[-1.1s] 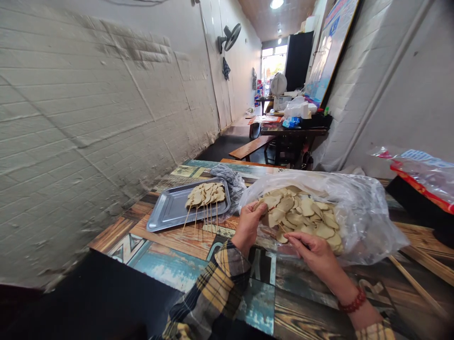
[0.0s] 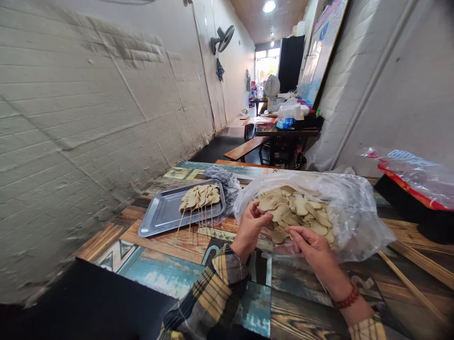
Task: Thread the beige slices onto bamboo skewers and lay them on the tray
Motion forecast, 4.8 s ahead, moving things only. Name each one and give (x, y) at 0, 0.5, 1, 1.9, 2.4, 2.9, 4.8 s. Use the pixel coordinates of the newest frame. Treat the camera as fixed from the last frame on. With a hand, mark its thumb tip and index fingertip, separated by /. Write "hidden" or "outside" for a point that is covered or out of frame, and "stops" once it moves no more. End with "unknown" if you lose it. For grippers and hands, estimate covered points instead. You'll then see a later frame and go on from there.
beige slice: (270, 218) (268, 214) (263, 210) (265, 216) (270, 217) (281, 224) hidden
left hand: (276, 215)/(267, 204) (274, 216)/(263, 195) (266, 207)/(258, 194) (261, 203)/(260, 207) (268, 207)/(266, 213) (276, 211)/(275, 215) (269, 209)/(262, 210)
right hand: (290, 230)/(283, 233) (288, 229)/(283, 234) (288, 231)/(283, 234) (283, 239)/(276, 240) (284, 238)/(279, 243) (286, 233)/(282, 240) unknown

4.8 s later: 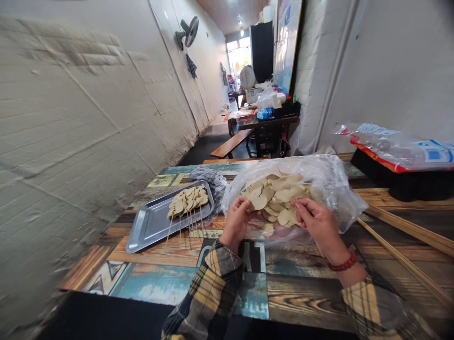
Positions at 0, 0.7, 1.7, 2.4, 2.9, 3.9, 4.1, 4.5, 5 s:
beige slice: (257, 201) (238, 197) (242, 196) (242, 196) (243, 198) (246, 210) (246, 210) (246, 207) (248, 209)
left hand: (253, 201)/(248, 204) (241, 196)/(234, 198) (245, 197)/(241, 198) (245, 199)/(240, 199) (243, 198)/(239, 199) (245, 202)/(241, 202) (246, 202)/(242, 202) (247, 199)/(246, 199) (246, 200)/(248, 199)

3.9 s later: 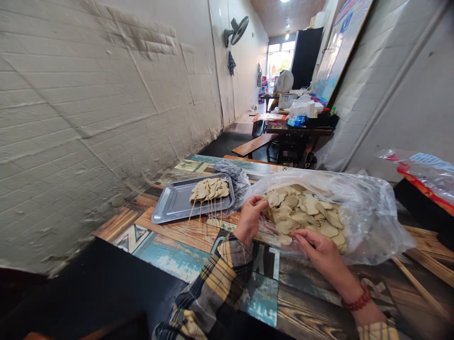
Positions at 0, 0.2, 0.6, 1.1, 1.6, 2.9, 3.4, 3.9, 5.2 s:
beige slice: (268, 211) (269, 211) (270, 207) (272, 211) (274, 211) (283, 216) stops
left hand: (270, 203)/(264, 201) (270, 203)/(265, 201) (274, 200)/(270, 200) (273, 200)/(273, 201) (274, 200)/(272, 203) (283, 206)/(285, 208) (285, 208)/(284, 209) (288, 209)/(287, 209) (279, 202)/(273, 207)

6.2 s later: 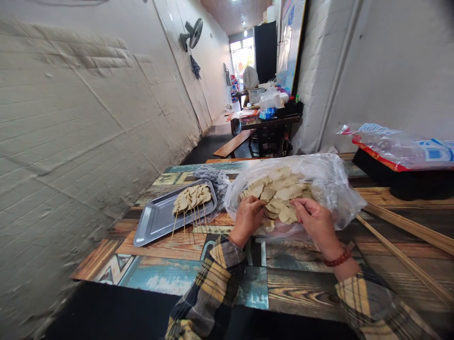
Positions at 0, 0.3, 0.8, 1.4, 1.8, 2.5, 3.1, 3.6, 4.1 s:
bamboo skewer: (296, 202) (295, 202) (295, 203) (286, 210) (277, 222) (277, 222) (276, 222) (276, 223) hidden
beige slice: (284, 194) (283, 194) (283, 195) (275, 204) (265, 218) (265, 218) (266, 217) (265, 218) hidden
beige slice: hidden hidden (266, 201) (250, 193) (239, 191) (241, 191) (246, 191) (244, 194) (243, 206)
left hand: (263, 209)/(267, 206) (269, 212)/(271, 212) (274, 213)/(275, 219) (247, 193)/(245, 197) (240, 193)/(233, 195) (243, 194)/(236, 194) (248, 196)/(242, 195) (242, 194)/(239, 197) (244, 195)/(240, 199)
right hand: (294, 201)/(290, 208) (292, 201)/(288, 207) (291, 202)/(287, 207) (285, 211)/(282, 214) (276, 223)/(274, 230) stops

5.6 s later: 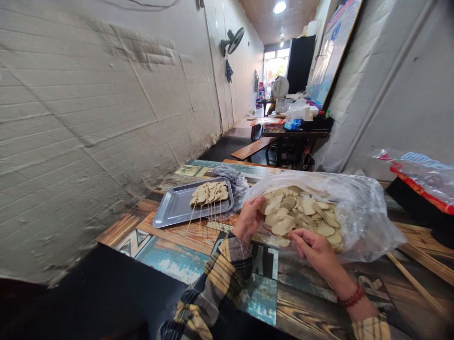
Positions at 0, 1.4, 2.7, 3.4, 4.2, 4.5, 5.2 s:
bamboo skewer: (292, 234) (291, 233) (201, 211) (187, 214) stops
beige slice: (265, 208) (271, 206) (181, 193) (182, 195) hidden hidden hidden
small bunch of bamboo skewers: (420, 288) (420, 288) (420, 288) (420, 288) (420, 288) (425, 294) outside
right hand: (291, 234)/(288, 242) (292, 233)/(288, 237) (199, 216)/(204, 221) (185, 225)/(186, 221) (249, 228)/(242, 219) (386, 268)/(373, 254) outside

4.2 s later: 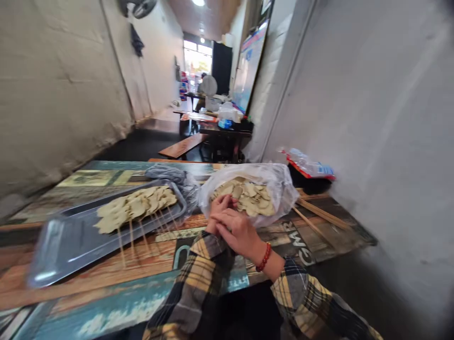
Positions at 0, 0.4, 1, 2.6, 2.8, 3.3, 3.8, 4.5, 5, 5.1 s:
small bunch of bamboo skewers: (312, 227) (315, 222) (342, 207) (309, 218) (310, 218) (328, 224) stops
bamboo skewer: hidden hidden hidden (250, 260) (255, 249) (258, 263) (298, 239) (276, 186) (274, 188) (273, 188)
left hand: (233, 193)/(232, 197) (239, 194)/(235, 195) (270, 230)/(261, 225) (252, 286)/(243, 296) (250, 283)/(244, 295) (265, 272)/(254, 280) (255, 232)/(245, 244) (268, 198)/(268, 197) (255, 197)/(257, 198) (254, 197)/(255, 197)
right hand: (218, 225)/(208, 219) (298, 217)/(291, 212) (337, 217)/(326, 217) (314, 222)/(306, 217) (314, 224)/(306, 218) (266, 266)/(260, 255) (302, 241)/(290, 240) (276, 180)/(271, 184) (274, 184)/(269, 188) (273, 185)/(268, 189)

